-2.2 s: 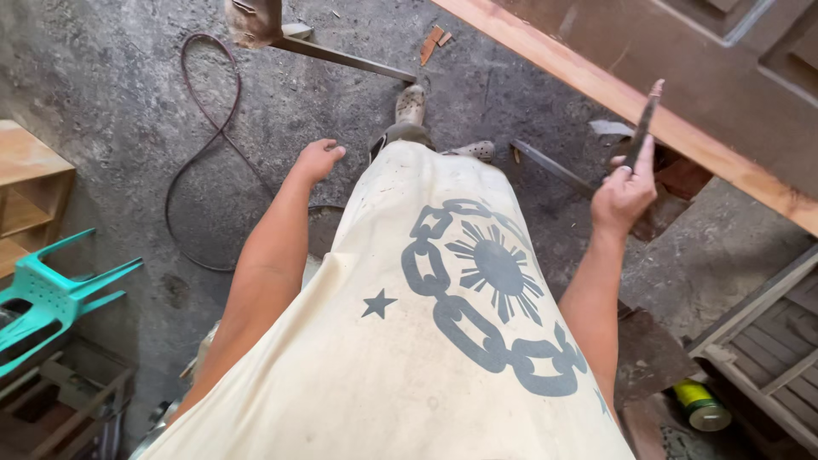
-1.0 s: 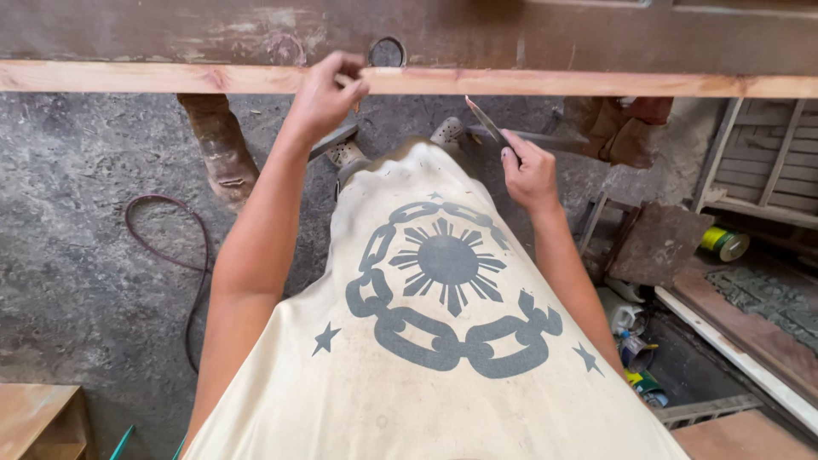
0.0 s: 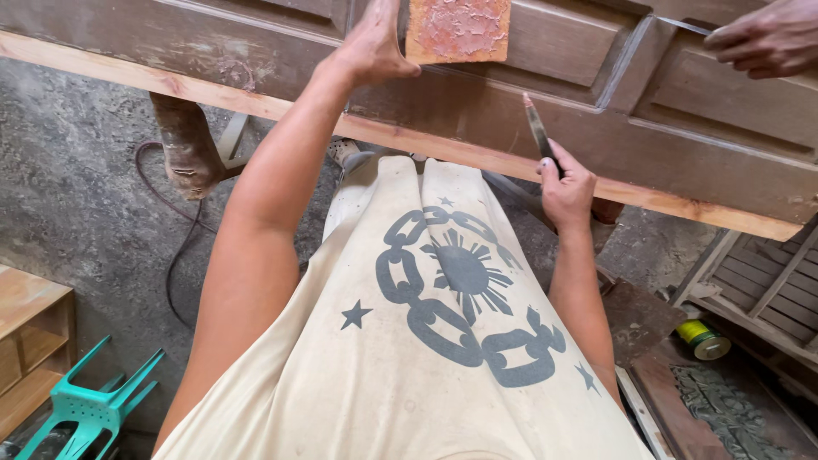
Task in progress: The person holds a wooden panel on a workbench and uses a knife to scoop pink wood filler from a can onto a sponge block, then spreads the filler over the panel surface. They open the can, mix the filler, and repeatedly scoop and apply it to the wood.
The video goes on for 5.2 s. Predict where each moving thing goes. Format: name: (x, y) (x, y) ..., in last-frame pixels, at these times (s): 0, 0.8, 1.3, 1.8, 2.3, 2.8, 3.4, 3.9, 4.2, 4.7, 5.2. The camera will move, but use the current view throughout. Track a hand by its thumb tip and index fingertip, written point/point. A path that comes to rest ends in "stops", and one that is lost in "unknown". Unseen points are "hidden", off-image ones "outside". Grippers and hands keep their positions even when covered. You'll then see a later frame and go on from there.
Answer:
knife: (539, 133) (517, 128) (461, 134) (405, 128) (428, 120) (443, 106) (463, 139) (459, 119) (450, 121) (418, 131) (433, 129)
orange block coated with pink filler: (458, 28) (468, 48) (416, 64) (356, 72) (316, 42) (384, 75) (383, 51) (391, 53) (369, 64) (380, 70) (431, 29)
left hand: (433, 72)/outside (437, 65)/(433, 11) (372, 113)/(391, 78) (328, 118)/(351, 93) (308, 96)/(320, 58) (358, 135)/(375, 96) (350, 121)/(370, 75) (353, 112)/(370, 73) (340, 125)/(353, 79) (353, 133)/(366, 88) (410, 64)/(421, 47)
right hand: (548, 160)/(549, 136) (527, 157)/(528, 139) (464, 160)/(471, 129) (407, 164)/(417, 135) (432, 157)/(439, 132) (448, 149)/(450, 115) (455, 164)/(464, 134) (464, 143)/(463, 119) (466, 156)/(470, 131) (430, 167)/(434, 142) (445, 159)/(447, 135)

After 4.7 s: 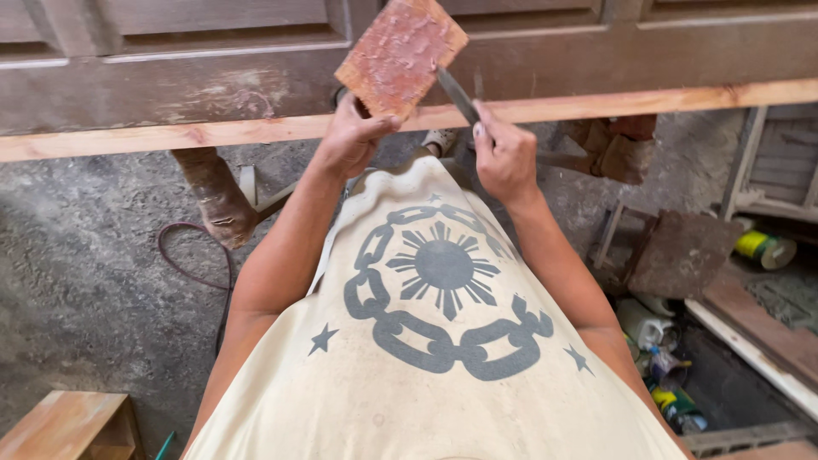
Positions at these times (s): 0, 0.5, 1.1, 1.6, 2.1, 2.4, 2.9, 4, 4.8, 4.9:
knife: (458, 97) (466, 96) (437, 89) (497, 60) (472, 59) (500, 58) (555, 170) (748, 272) outside outside
orange block coated with pink filler: (401, 55) (439, 1) (425, 3) (425, 3) (426, 12) (430, 16) (486, 66) outside outside outside
left hand: (396, 120)/(391, 77) (432, 36)/(435, 20) (308, 197)/(307, 180) (307, 159)/(304, 139) (396, 43)/(399, 45) (400, 37)/(389, 32) (441, 98)/(441, 33) (770, 218)/(777, 168) outside outside
right hand: (479, 129)/(476, 103) (487, 120)/(481, 97) (464, 111)/(458, 94) (507, 89)/(505, 76) (494, 82)/(490, 59) (515, 85)/(511, 55) (543, 187)/(564, 169) (743, 283)/(756, 270) outside outside

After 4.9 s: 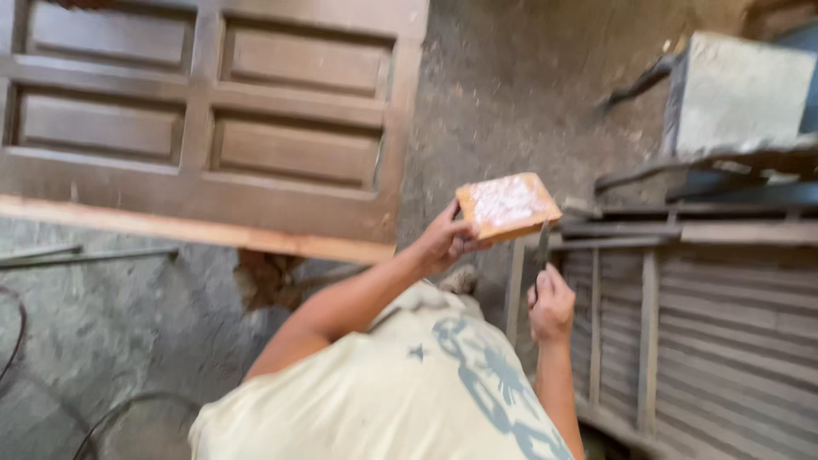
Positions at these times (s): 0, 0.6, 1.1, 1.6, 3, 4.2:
knife: (543, 250) (618, 49) outside outside hidden outside
orange block coated with pink filler: (507, 207) (565, 1) outside outside outside outside
left hand: (473, 232)/(475, 197) (539, 41)/(510, 8) outside outside outside outside
right hand: (542, 275)/(538, 263) (626, 76)/(621, 64) outside outside unknown

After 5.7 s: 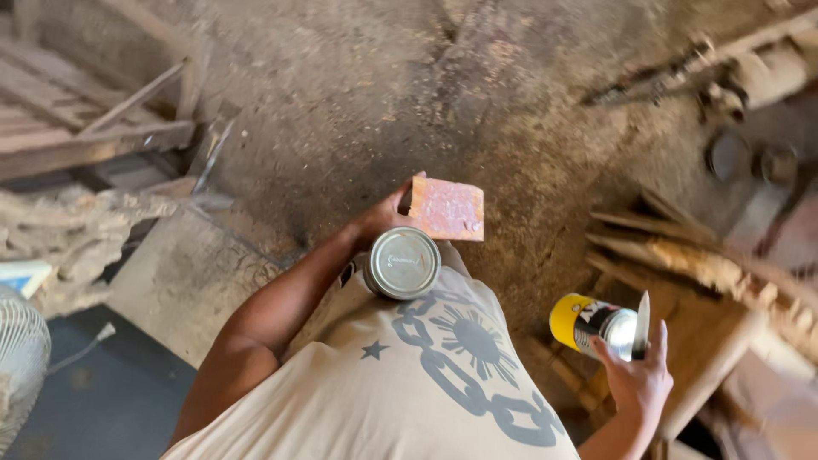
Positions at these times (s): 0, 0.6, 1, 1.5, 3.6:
knife: (642, 326) outside outside outside hidden
orange block coated with pink filler: (446, 208) outside outside outside outside
blue epoxy can: (403, 263) (344, 127) (224, 7) outside outside
yellow epoxy can: (597, 327) outside outside outside outside
left hand: (422, 227)/(423, 175) (322, 69)/(285, 46) outside outside outside
right hand: (594, 343)/(665, 325) outside outside outside outside

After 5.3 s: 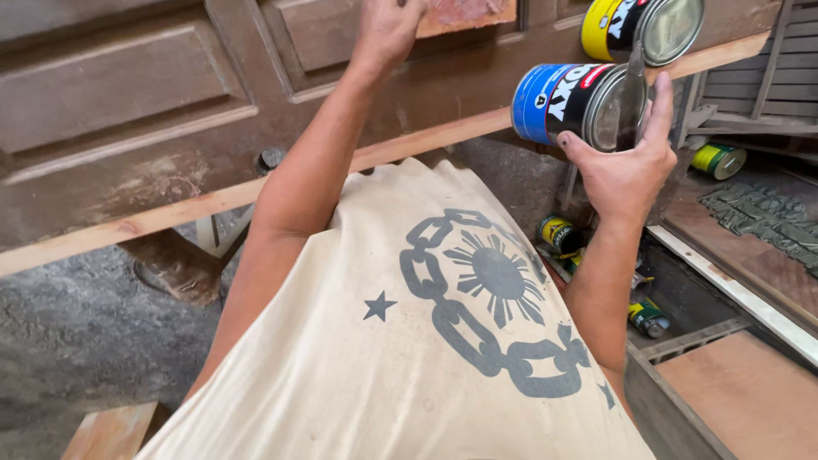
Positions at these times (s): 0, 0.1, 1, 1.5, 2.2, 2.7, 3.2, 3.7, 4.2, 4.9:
knife: (631, 92) (614, 96) (547, 161) (562, 133) (537, 90) (523, 109) (542, 131) (542, 132) (502, 113) (503, 92)
orange block coated with pink filler: (467, 13) (457, 32) (457, 32) (457, 32) (457, 32) (457, 32) (449, 35) (443, 37) (460, 63) (468, 73)
blue epoxy can: (578, 106) (560, 107) (447, 87) (447, 87) (448, 87) (305, 34) (294, 40) stops
right hand: (560, 138)/(657, 74) (548, 140)/(638, 74) (519, 187)/(532, 150) (535, 157)/(545, 137) (538, 127)/(532, 123) (526, 140)/(525, 129) (538, 162)/(538, 150) (538, 163)/(536, 151) (508, 147)/(510, 129) (507, 124)/(512, 101)

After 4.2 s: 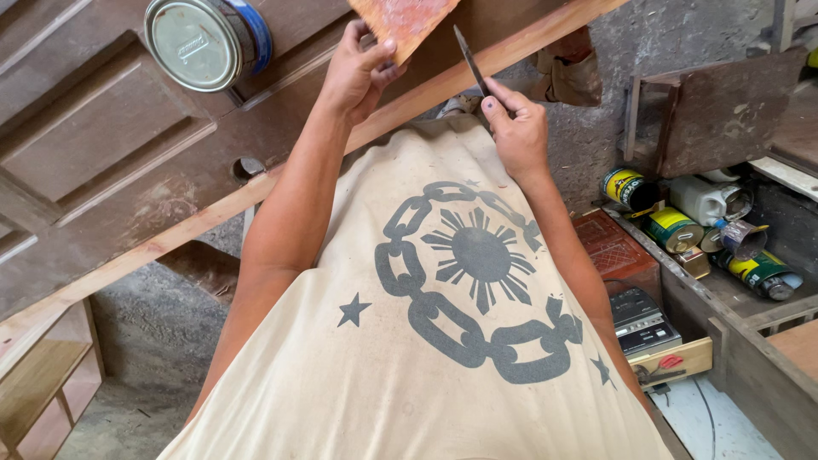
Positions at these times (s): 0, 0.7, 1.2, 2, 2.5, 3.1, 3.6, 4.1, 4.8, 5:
knife: (472, 64) (459, 39) (473, 72) (493, 49) (468, 75) (482, 78) (536, 74) (537, 51) (519, 54) (520, 54)
orange block coated with pink filler: (403, 19) (417, 28) (424, 37) (426, 42) (432, 37) (408, 25) (457, 16) outside stops
blue epoxy can: (207, 41) (207, 41) (207, 41) (207, 41) (207, 41) (207, 41) (207, 41) (225, 38) outside outside
left hand: (395, 38)/(384, 16) (406, 65)/(405, 42) (412, 69)/(408, 45) (424, 68)/(429, 52) (421, 69)/(422, 45) (413, 48)/(413, 18) (415, 31)/(424, 13) (261, 53)/(198, 3) (368, 4)/outside (363, 11)/outside
right hand: (487, 101)/(487, 79) (472, 75)/(472, 47) (483, 110)/(482, 83) (501, 79)/(497, 98) (487, 103)/(485, 76) (498, 104)/(486, 109) (537, 113)/(524, 107) (534, 96)/(520, 90) (518, 91)/(504, 85) (517, 91)/(504, 87)

